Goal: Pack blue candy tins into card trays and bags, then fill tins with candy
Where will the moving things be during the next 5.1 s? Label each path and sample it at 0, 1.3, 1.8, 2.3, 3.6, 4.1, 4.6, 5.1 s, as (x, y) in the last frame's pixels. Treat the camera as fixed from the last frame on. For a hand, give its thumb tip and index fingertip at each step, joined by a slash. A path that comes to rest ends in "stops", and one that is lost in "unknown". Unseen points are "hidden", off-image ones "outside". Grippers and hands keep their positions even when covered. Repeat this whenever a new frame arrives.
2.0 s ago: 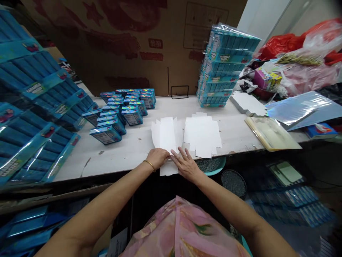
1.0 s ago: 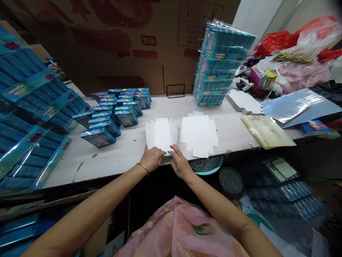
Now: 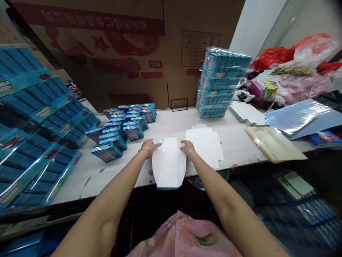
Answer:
white and teal card tray: (169, 163) (170, 192) (170, 194) (170, 197) (170, 196) (163, 191) (159, 166) (161, 167)
left hand: (161, 146)/(157, 142) (166, 165)/(161, 154) (166, 167)/(161, 160) (163, 161)/(164, 165) (165, 168)/(165, 167) (161, 172)/(161, 161) (164, 174)/(163, 175) (160, 180)/(156, 183)
right hand: (181, 149)/(180, 143) (176, 164)/(173, 156) (172, 166)/(174, 161) (171, 163)/(172, 164) (170, 166)/(169, 164) (171, 165)/(167, 162) (172, 169)/(172, 160) (172, 176)/(171, 175)

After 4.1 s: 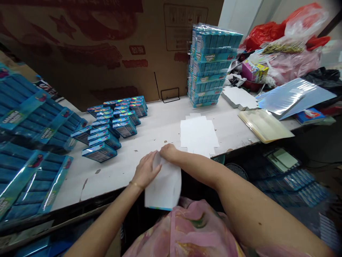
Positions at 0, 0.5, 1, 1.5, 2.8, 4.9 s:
white and teal card tray: (164, 183) (156, 159) (158, 160) (170, 160) (164, 160) (166, 157)
left hand: (160, 166)/(158, 155) (163, 167)/(162, 167) (159, 173)/(156, 176) (157, 165)/(159, 168) (157, 155)/(153, 150) unknown
right hand: (169, 157)/(165, 155) (169, 161)/(169, 153) (171, 168)/(169, 167) (174, 143)/(168, 146) (177, 153)/(181, 141) (112, 142)/(116, 135)

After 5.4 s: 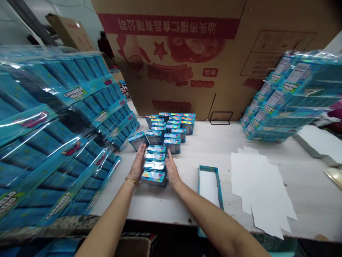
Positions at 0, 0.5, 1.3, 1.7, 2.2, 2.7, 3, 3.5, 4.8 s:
white and teal card tray: (210, 193) (210, 193) (210, 193) (211, 205) (215, 207) (218, 212) (218, 212) (222, 215) (221, 218)
bunch of four blue candy tins: (169, 174) (187, 188) (217, 185) (216, 185) (214, 182) (216, 186) (218, 187) stops
pair of blue candy tins: (172, 143) (172, 143) (172, 143) (172, 143) (172, 143) (172, 143) (172, 143) (170, 172) (212, 206)

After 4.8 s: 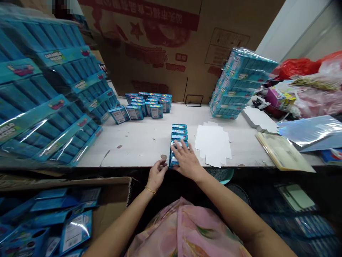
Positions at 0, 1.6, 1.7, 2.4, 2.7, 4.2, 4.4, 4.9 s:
pair of blue candy tins: (178, 156) hidden (184, 160) stops
clear plastic bag: hidden (259, 135) (233, 135) (194, 133) (188, 84) (180, 125) stops
right hand: (173, 167)/(170, 147) (261, 137)/(258, 139) (238, 134)/(235, 136) (207, 141)/(207, 143) (211, 110)/(211, 103) (191, 138)/(189, 136) (189, 136)/(187, 137) (189, 136)/(186, 137)

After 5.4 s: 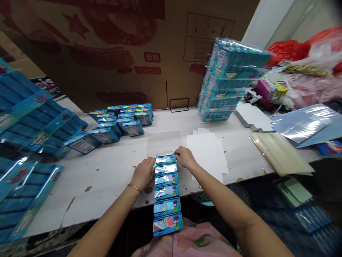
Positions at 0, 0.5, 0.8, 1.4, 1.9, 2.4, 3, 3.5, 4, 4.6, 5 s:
white and teal card tray: (167, 197) (167, 197) (167, 197) (167, 197) (167, 197) (167, 197) (167, 197) (167, 197) (167, 197) (167, 196) (166, 187)
pair of blue candy tins: (168, 216) (168, 216) (168, 216) (168, 216) (168, 216) (168, 216) (168, 216) (168, 216) (168, 216) (168, 210) (167, 199)
clear plastic bag: (165, 144) (163, 143) (162, 143) (162, 141) (163, 147) (157, 159) (158, 158) (166, 158) (168, 178) (167, 183) (166, 177)
left hand: (152, 168)/(155, 163) (153, 163)/(155, 163) (154, 156)/(155, 155) (153, 163)/(155, 161) (153, 172)/(156, 169) (151, 185)/(154, 183) (153, 182)/(151, 176) (152, 183)/(153, 180) (148, 217)/(153, 211) (151, 221)/(155, 219) (154, 211)/(155, 212)
right hand: (176, 156)/(173, 156) (174, 156)/(172, 156) (175, 153)/(173, 154) (177, 159)/(174, 160) (179, 171)/(174, 169) (180, 174)/(176, 174) (177, 171)/(179, 174) (178, 179)/(180, 182) (186, 205)/(188, 211) (186, 209)/(187, 216) (168, 227)/(162, 224)

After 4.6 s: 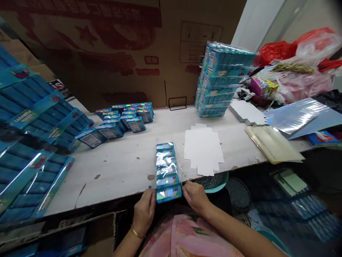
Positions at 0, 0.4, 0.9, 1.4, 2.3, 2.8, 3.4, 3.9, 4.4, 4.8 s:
white and teal card tray: (167, 177) (167, 173) (165, 168) (152, 165) (161, 146) (179, 112) (180, 114) stops
flat white card tray blank: (203, 148) (203, 148) (203, 148) (203, 148) (203, 148) (203, 148) (204, 145) (170, 161) (176, 160) (175, 159)
bunch of four blue candy tins: (166, 159) (165, 156) (164, 151) (156, 151) (164, 133) (183, 105) (185, 108) stops
pair of blue candy tins: (168, 188) (167, 183) (165, 176) (136, 168) (146, 144) (169, 107) (171, 109) stops
clear plastic bag: (167, 169) (167, 165) (165, 161) (147, 159) (159, 139) (178, 107) (180, 110) stops
left hand: (154, 198)/(157, 198) (157, 192)/(157, 195) (158, 191)/(158, 196) (120, 171)/(118, 167) (136, 137)/(136, 142) (164, 103)/(163, 103) (168, 163)/(169, 162) (157, 190)/(162, 184) (172, 177)/(169, 180) (172, 178)/(171, 181)
right hand: (185, 190)/(186, 197) (169, 205)/(164, 203) (167, 200)/(164, 203) (170, 130)/(170, 127) (176, 118)/(177, 120) (191, 103)/(191, 102) (206, 168)/(205, 168) (175, 194)/(172, 191) (176, 203)/(173, 190) (188, 175)/(188, 175)

